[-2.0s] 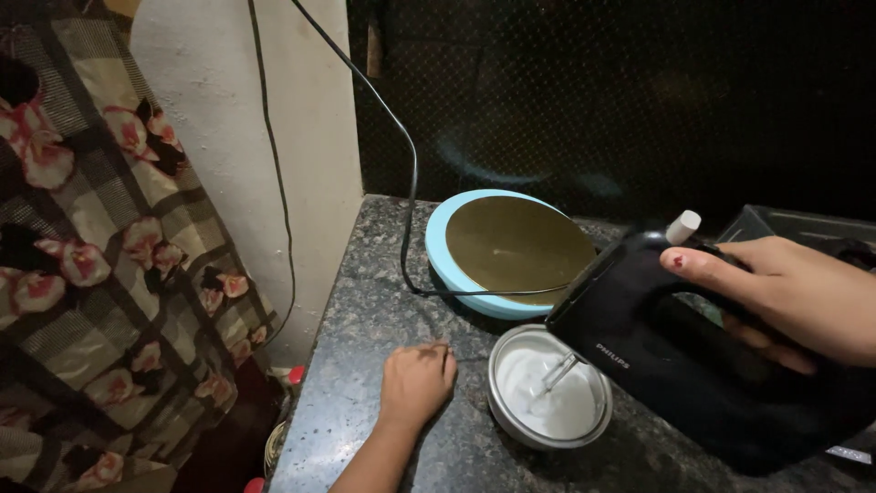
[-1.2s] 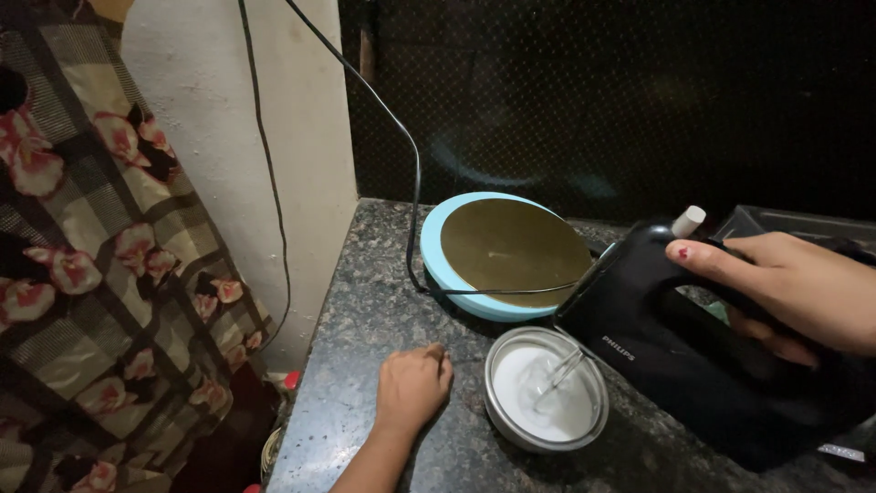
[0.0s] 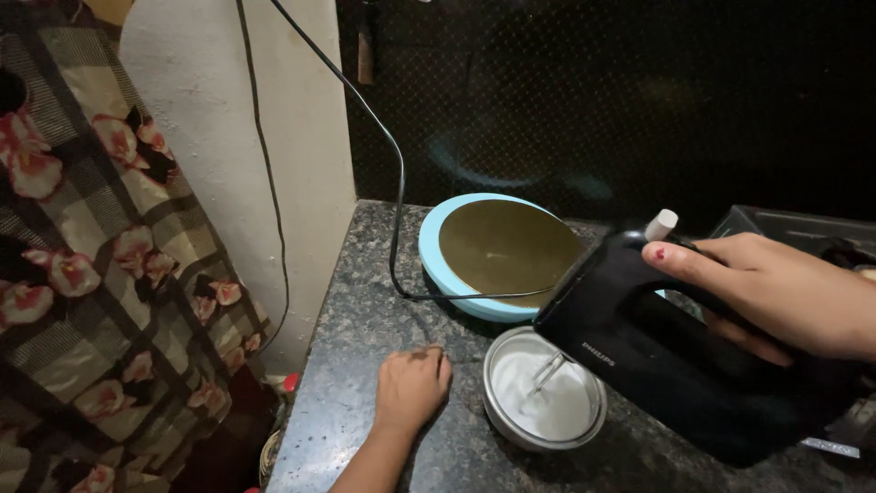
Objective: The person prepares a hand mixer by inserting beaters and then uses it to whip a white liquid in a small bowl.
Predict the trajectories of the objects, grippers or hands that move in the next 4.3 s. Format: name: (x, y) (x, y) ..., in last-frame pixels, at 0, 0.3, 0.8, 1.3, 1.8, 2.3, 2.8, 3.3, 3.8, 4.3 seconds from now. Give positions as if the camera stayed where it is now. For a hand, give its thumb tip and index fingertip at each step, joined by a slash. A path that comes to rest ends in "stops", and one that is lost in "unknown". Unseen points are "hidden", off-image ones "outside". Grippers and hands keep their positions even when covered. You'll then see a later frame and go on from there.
black Philips hand mixer: (680, 342) (705, 350) (697, 342) (681, 334) (664, 337) (693, 350) (709, 353) (689, 341) (672, 337) (694, 346)
left hand: (444, 358)/(436, 360) (444, 359)/(435, 363) (445, 359)/(437, 359) (445, 358)/(435, 366) (443, 357)/(434, 365) (443, 355)/(436, 352) (442, 357)/(431, 357) (440, 357)/(434, 325) (442, 355)/(428, 338) (438, 355)/(426, 350)
right hand: (656, 255)/(666, 289) (678, 259)/(703, 309) (667, 248)/(708, 307) (649, 242)/(694, 299) (634, 252)/(675, 303) (673, 264)/(706, 314) (675, 257)/(710, 318) (653, 252)/(694, 314) (655, 254)/(703, 309) (661, 256)/(694, 313)

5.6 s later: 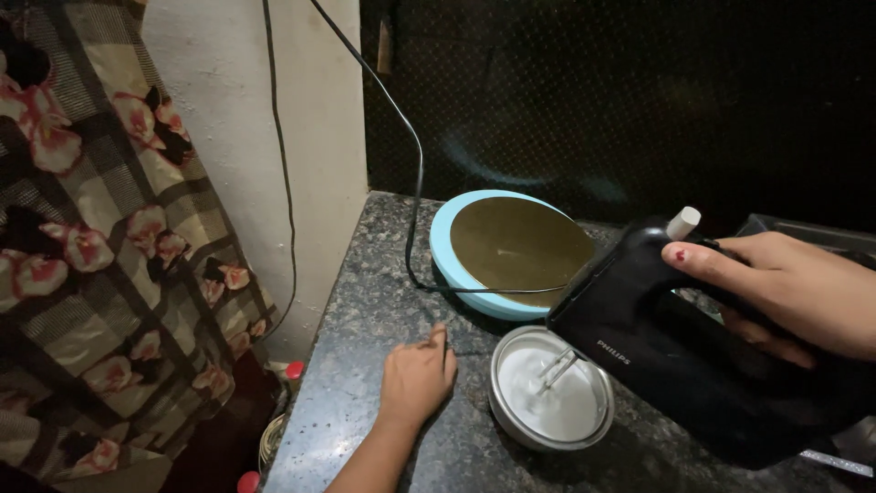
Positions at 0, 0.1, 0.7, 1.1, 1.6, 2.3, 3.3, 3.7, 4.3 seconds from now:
black Philips hand mixer: (698, 344) (695, 344) (692, 346) (717, 354) (726, 362) (691, 344) (736, 366) (712, 357) (694, 344)
left hand: (449, 351)/(438, 327) (449, 350)/(437, 327) (450, 350)/(438, 326) (448, 351)/(437, 341) (447, 350)/(436, 343) (450, 350)/(438, 328) (447, 350)/(433, 346) (446, 352)/(435, 337) (448, 351)/(437, 327)
right hand: (671, 251)/(700, 303) (667, 253)/(714, 309) (670, 255)/(731, 321) (691, 260)/(716, 318) (698, 264)/(727, 321) (675, 256)/(724, 317) (713, 268)/(739, 325) (686, 262)/(721, 322) (675, 258)/(721, 322)

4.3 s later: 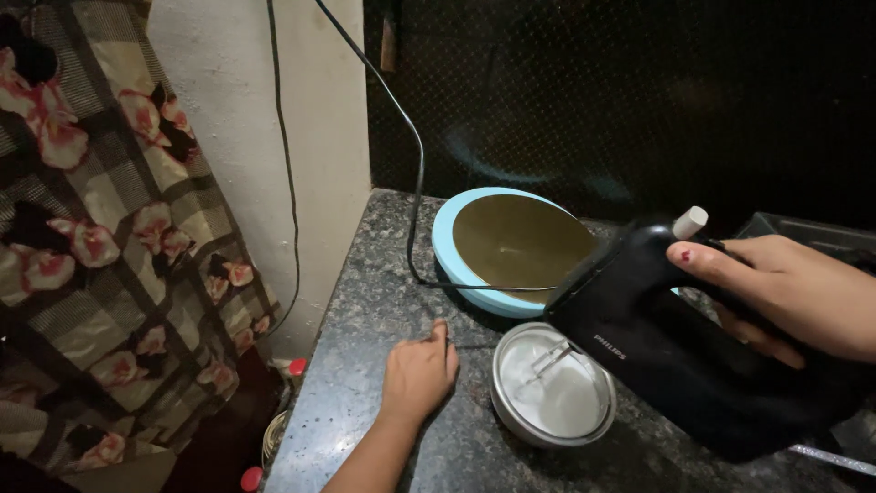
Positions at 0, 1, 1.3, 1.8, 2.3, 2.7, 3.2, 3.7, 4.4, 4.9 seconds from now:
black Philips hand mixer: (698, 338) (719, 351) (708, 344) (686, 340) (717, 349) (737, 356) (721, 356) (695, 341) (734, 360) (713, 352)
left hand: (451, 346)/(440, 323) (448, 347)/(437, 340) (449, 345)/(438, 321) (448, 346)/(436, 323) (448, 345)/(437, 324) (449, 343)/(436, 342) (449, 346)/(438, 337) (449, 347)/(437, 323) (447, 345)/(435, 341) (448, 346)/(436, 332)
right hand: (679, 252)/(725, 317) (713, 247)/(738, 320) (698, 237)/(729, 313) (669, 237)/(685, 306) (723, 245)/(753, 324) (728, 248)/(743, 319) (704, 252)/(709, 313) (687, 241)/(708, 313) (721, 255)/(725, 312) (683, 249)/(704, 313)

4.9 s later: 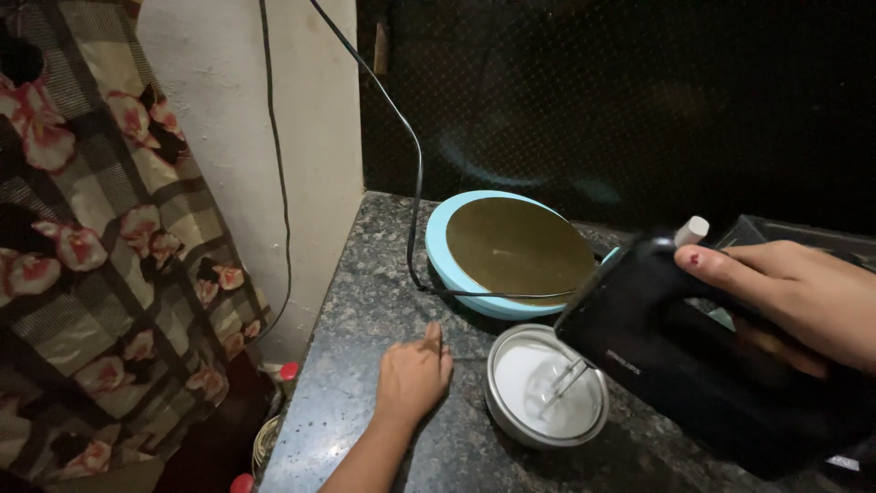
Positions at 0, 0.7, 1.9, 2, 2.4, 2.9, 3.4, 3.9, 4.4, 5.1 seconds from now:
black Philips hand mixer: (709, 355) (694, 339) (686, 345) (691, 347) (721, 357) (711, 348) (698, 345) (731, 358) (722, 359) (712, 351)
right hand: (679, 253)/(700, 316) (668, 236)/(690, 295) (683, 237)/(725, 322) (676, 248)/(722, 319) (685, 284)/(748, 334) (679, 278)/(751, 327) (669, 273)/(730, 319) (701, 287)/(761, 333) (692, 290)/(762, 345) (685, 284)/(753, 339)

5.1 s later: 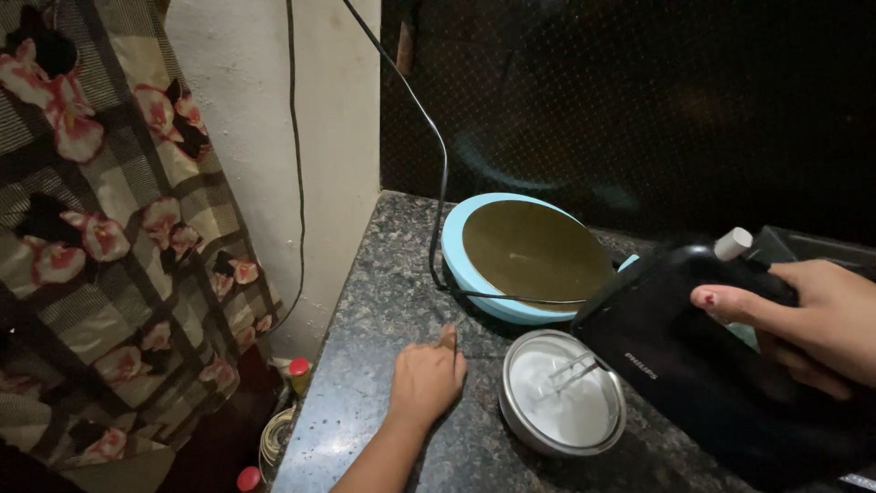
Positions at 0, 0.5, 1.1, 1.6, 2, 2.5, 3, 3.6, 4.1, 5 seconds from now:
black Philips hand mixer: (735, 364) (766, 377) (722, 366) (731, 367) (742, 372) (726, 358) (714, 353) (739, 363) (745, 369) (713, 355)
left hand: (458, 353)/(448, 328) (458, 350)/(447, 346) (456, 352)/(447, 330) (458, 353)/(447, 326) (459, 353)/(446, 345) (460, 352)/(448, 333) (462, 352)/(450, 330) (461, 353)/(449, 338) (460, 352)/(448, 349) (460, 353)/(449, 331)
right hand: (709, 295)/(778, 354) (731, 303)/(778, 342) (690, 290)/(762, 343) (699, 293)/(768, 342) (703, 300)/(753, 334) (696, 292)/(763, 330) (678, 286)/(743, 328) (699, 293)/(782, 337) (707, 299)/(791, 346) (679, 282)/(758, 326)

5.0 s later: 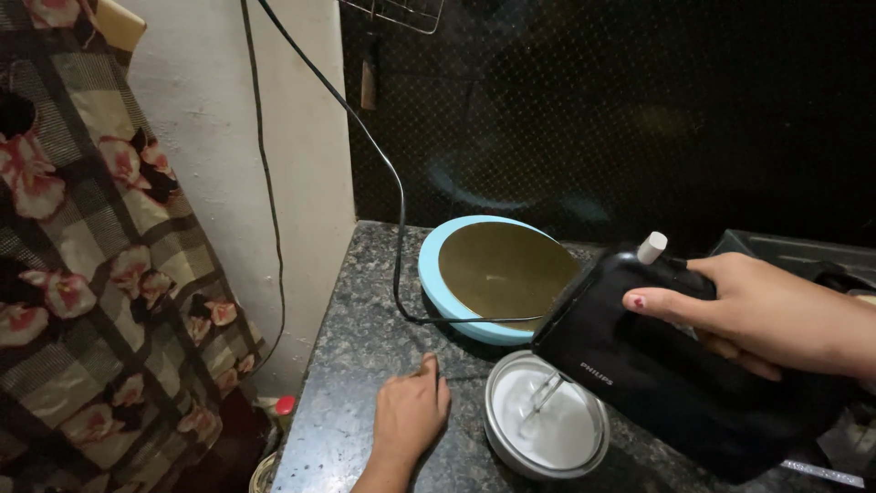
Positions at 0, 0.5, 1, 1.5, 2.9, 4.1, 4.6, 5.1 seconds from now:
black Philips hand mixer: (677, 366) (673, 362) (704, 375) (712, 379) (704, 375) (682, 367) (707, 378) (707, 379)
left hand: (443, 379)/(431, 358) (444, 379)/(431, 369) (439, 380)/(427, 378) (441, 378)/(427, 376) (438, 380)/(427, 365) (440, 381)/(429, 358) (438, 380)/(426, 378) (437, 380)/(426, 376)
right hand: (640, 297)/(715, 335) (635, 297)/(716, 332) (671, 307)/(734, 345) (672, 308)/(733, 345) (665, 304)/(724, 344) (648, 302)/(716, 342) (667, 308)/(731, 350) (668, 306)/(731, 345)

